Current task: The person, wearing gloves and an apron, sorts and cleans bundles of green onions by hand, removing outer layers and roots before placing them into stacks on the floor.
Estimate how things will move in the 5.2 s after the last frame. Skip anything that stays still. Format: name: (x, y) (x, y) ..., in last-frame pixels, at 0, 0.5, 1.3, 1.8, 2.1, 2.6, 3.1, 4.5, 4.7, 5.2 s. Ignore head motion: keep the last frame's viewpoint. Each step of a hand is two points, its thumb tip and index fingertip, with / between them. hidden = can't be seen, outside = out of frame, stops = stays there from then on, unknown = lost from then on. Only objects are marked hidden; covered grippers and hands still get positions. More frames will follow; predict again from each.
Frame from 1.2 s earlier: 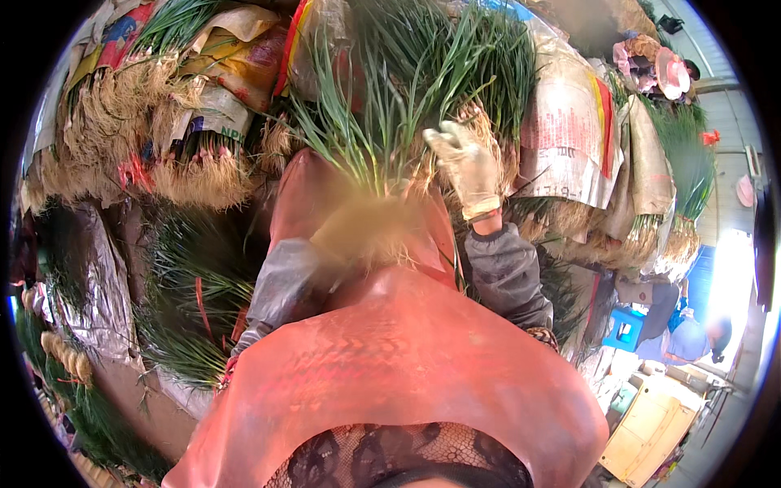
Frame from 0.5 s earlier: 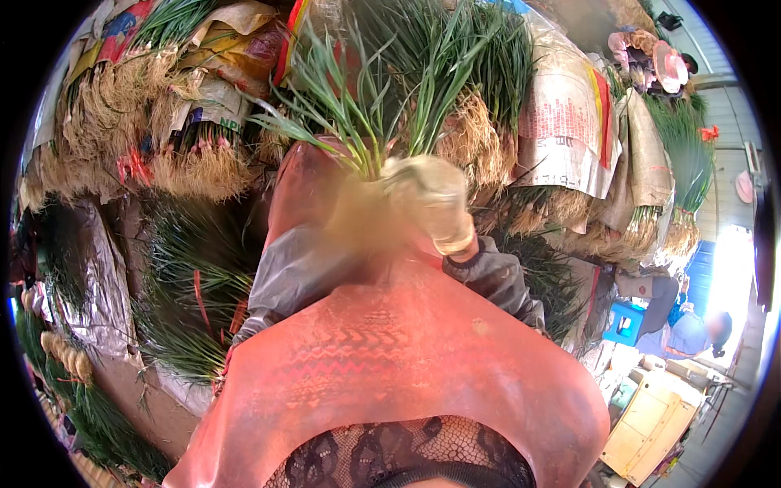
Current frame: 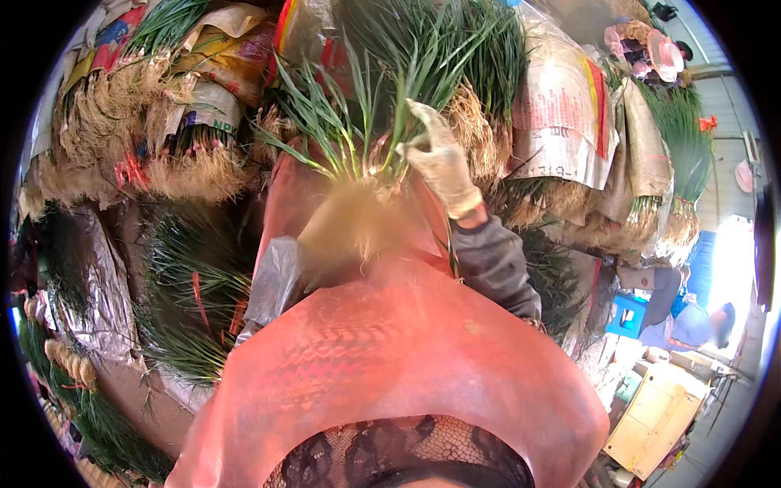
bunch of green onions: (345, 140) (339, 147) (299, 161) (328, 165) (324, 167) (328, 163) (320, 162) (321, 167) (322, 170) (330, 170)
single green onion stalk: hidden hidden (451, 76) (357, 128) (349, 156) hidden hidden hidden hidden hidden
left hand: (362, 184)/(383, 179) (352, 177)/(365, 171) (333, 184)/(345, 179) (358, 199)/(370, 194) (344, 206)/(358, 203) (349, 206)/(361, 204) (339, 197)/(352, 195) (340, 211)/(352, 209) (341, 206)/(355, 206) (338, 222)/(347, 224)
right hand: (406, 149)/(414, 108) (455, 118)/(449, 112) (441, 104)/(444, 106) (353, 150)/(352, 159) (366, 192)/(358, 180) (372, 215)/(373, 210) (408, 131)/(393, 135) (360, 146)/(350, 155) (376, 144)/(365, 154) (359, 165)/(361, 152)

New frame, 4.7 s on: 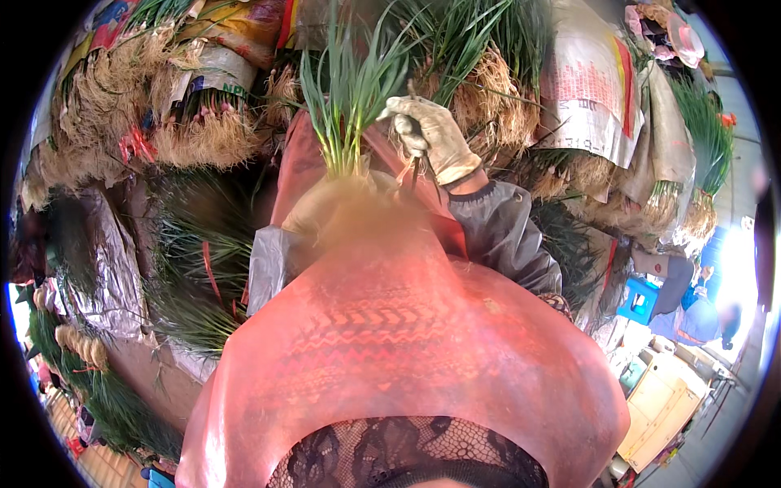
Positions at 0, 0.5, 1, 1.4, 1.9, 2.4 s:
bunch of green onions: (342, 128) (350, 128) (343, 126) (338, 125) (296, 106) (351, 120)
left hand: (362, 167)/(377, 167) (359, 184)/(368, 187) (351, 139)/(360, 144) (354, 156)/(364, 165) (357, 167)/(361, 181) (388, 174)/(393, 178)
right hand: (401, 101)/(390, 112) (381, 124)/(383, 111) (382, 119)/(377, 103) (383, 145)/(378, 135) (504, 182)/(513, 163) (391, 144)/(396, 143)

